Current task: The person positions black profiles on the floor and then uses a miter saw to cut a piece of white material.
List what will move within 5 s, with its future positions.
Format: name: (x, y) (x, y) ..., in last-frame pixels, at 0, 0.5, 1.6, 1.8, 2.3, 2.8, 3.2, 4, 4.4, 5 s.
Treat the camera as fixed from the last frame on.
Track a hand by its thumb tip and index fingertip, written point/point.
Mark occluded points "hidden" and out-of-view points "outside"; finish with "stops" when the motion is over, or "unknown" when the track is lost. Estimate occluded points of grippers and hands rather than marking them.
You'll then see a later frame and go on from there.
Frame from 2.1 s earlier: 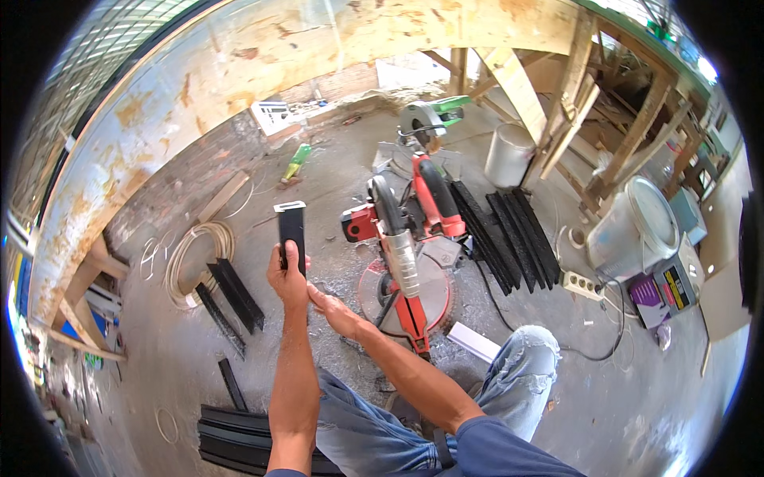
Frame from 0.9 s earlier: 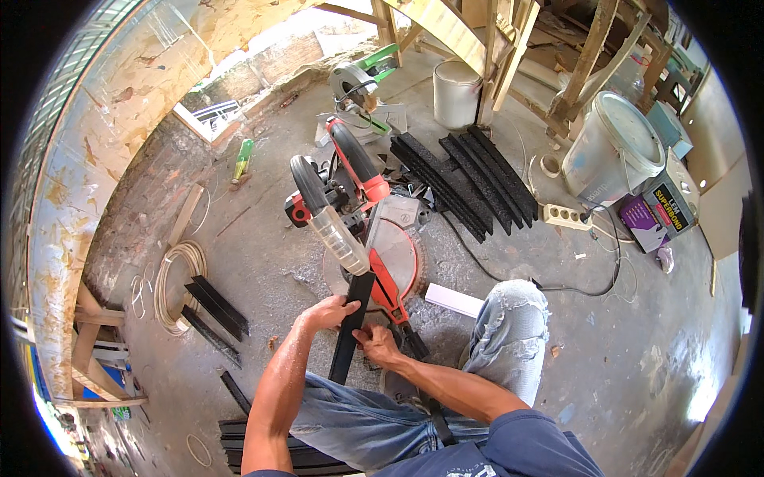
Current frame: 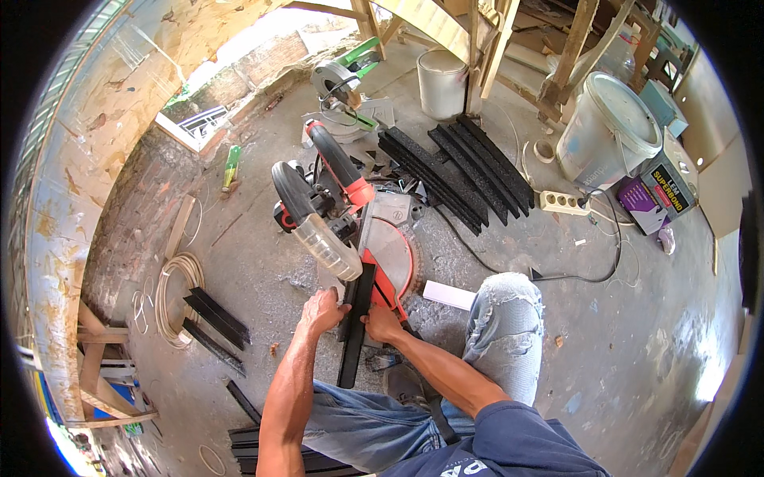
black profile piece: (357, 326) (357, 323) (360, 324) (365, 324) (376, 290) (376, 293) (372, 292) (378, 327) (373, 328) (367, 335)
white profile piece: (452, 297) (452, 297) (452, 297) (452, 297) (452, 297) (452, 297) (452, 297) (452, 297) (459, 294) (431, 328)
left hand: (348, 308)/(333, 302) (362, 289)/(341, 282) (371, 302)/(334, 292) (375, 297)/(331, 292) (377, 313)/(356, 302) (367, 314)/(346, 307) (371, 305)/(354, 293) (369, 305)/(355, 299) (369, 305)/(356, 296) (366, 308)/(350, 302)
right hand: (361, 321)/(371, 325) (363, 323)/(368, 322) (366, 326)/(372, 323) (367, 327)/(374, 326) (365, 321)/(372, 331) (362, 320)/(366, 323) (364, 325)/(372, 331) (372, 318)/(377, 317) (437, 305)/(446, 288) (447, 330)/(442, 312)

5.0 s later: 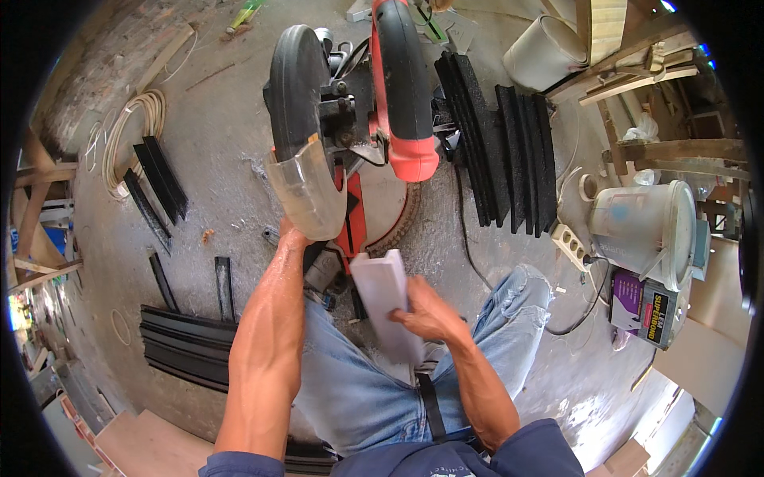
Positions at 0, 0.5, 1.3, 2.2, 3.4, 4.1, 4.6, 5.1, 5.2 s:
black profile piece: (313, 254) (342, 208) (342, 207) (341, 208) (349, 207) (341, 211) (353, 212) stops
white profile piece: (388, 306) (320, 286) (313, 262) (316, 256) (322, 259) (279, 300) stops
red and black miter saw: (341, 129) (341, 129) (341, 129) (341, 129) (341, 129) (341, 129) (341, 129) (342, 148) (351, 159)
left hand: (324, 225)/(310, 208) (335, 227)/(321, 194) (333, 219)/(323, 185) (332, 220)/(323, 193) (336, 215)/(326, 189) (349, 226)/(319, 207) (358, 225)/(328, 207) (355, 224)/(333, 208) (352, 225)/(332, 209)
right hand: (400, 305)/(403, 281) (318, 301)/(330, 288) (304, 274)/(309, 290) (311, 262)/(317, 265) (314, 262)/(323, 266) (356, 262)/(357, 265) (535, 19)/(522, 28) (435, 122)/(451, 109) (441, 183)/(459, 149)

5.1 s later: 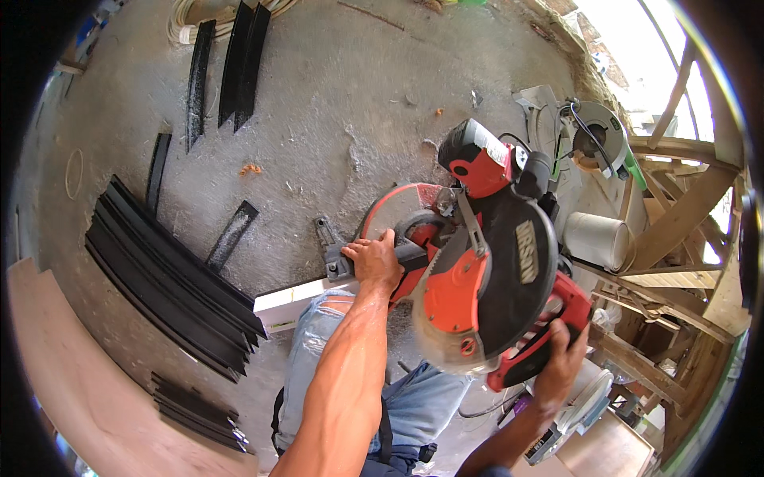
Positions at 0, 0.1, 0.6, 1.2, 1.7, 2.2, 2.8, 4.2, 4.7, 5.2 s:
black profile piece: (403, 254) (403, 255) (400, 252) (387, 254) (389, 258) (393, 257) (394, 248) (379, 241) stops
red and black miter saw: (495, 268) (486, 273) (463, 273) (454, 264) (455, 267) (456, 264) (501, 276) (510, 257) stops
left hand: (394, 267)/(384, 239) (391, 265)/(382, 239) (379, 264)/(379, 239) (373, 267)/(376, 234) (375, 271)/(376, 239) (377, 270)/(378, 238) (391, 259)/(379, 233) (376, 247)/(378, 213) stops
right hand: (561, 319)/(564, 305) (530, 340)/(545, 322) (473, 362)/(490, 348) (472, 372)/(480, 350) (469, 376)/(478, 353) (474, 375)/(482, 351) (589, 310)/(573, 286) (415, 261)/(429, 241) (423, 266)/(434, 246) (416, 264)/(435, 249)

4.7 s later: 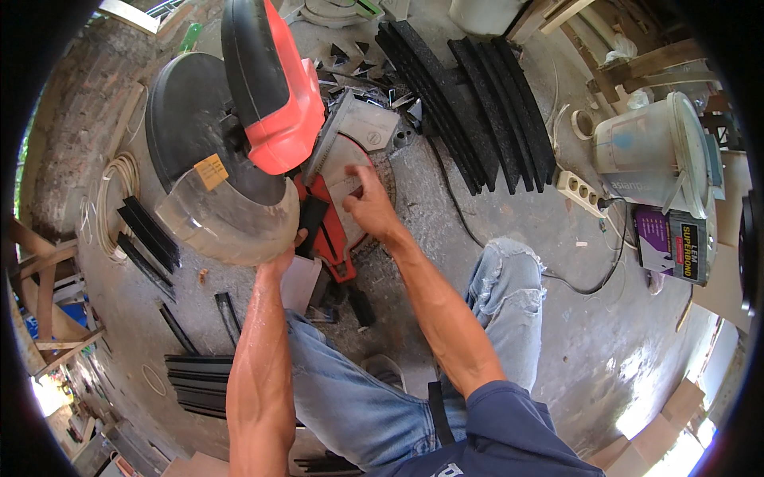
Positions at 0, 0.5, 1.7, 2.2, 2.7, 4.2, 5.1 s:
black profile piece: (309, 227) (310, 225) hidden (323, 220) (328, 223) (312, 238) (325, 226)
red and black miter saw: (248, 143) (248, 143) (248, 143) (274, 170) (308, 177) (312, 187) (299, 178)
left hand: (308, 233)/(288, 212) (309, 234)/(288, 212) (306, 229)/(284, 225) (331, 232)/(304, 223) (330, 243)/(307, 223) (312, 253)/(297, 231) (324, 253)/(297, 250)
right hand: (345, 206)/(342, 181) (339, 211)/(341, 182) outside (345, 151)/(367, 110) (382, 239)/(421, 182) (376, 271)/(419, 205) (416, 237)/(408, 191)

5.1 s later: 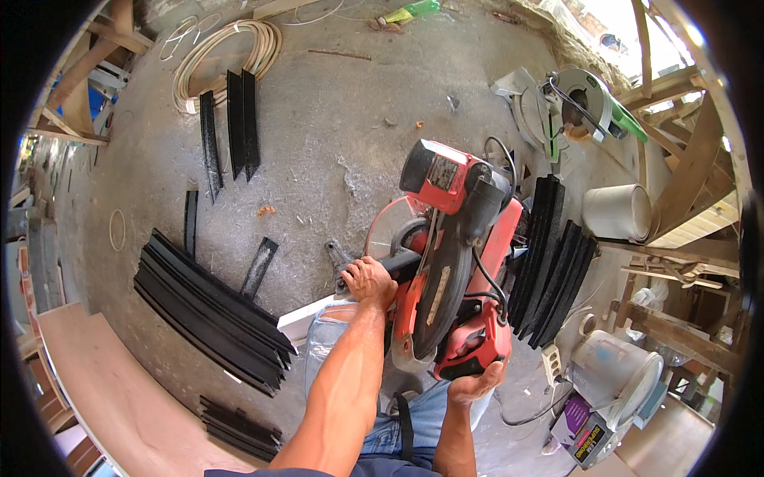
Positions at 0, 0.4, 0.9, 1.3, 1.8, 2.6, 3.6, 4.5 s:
left hand: (381, 282)/(361, 261) (387, 283)/(367, 265) (386, 281)/(364, 260) (386, 282)/(362, 258) (386, 282)/(361, 257) (383, 245)/(375, 252) (386, 247)/(380, 261) (388, 248)/(380, 261)
right hand: (503, 364)/(501, 325) (512, 369)/(484, 340) (512, 370)/(484, 340) (511, 370)/(484, 340) (517, 361)/(488, 337) (512, 356)/(480, 332) (516, 377)/(487, 347) (517, 382)/(489, 349)

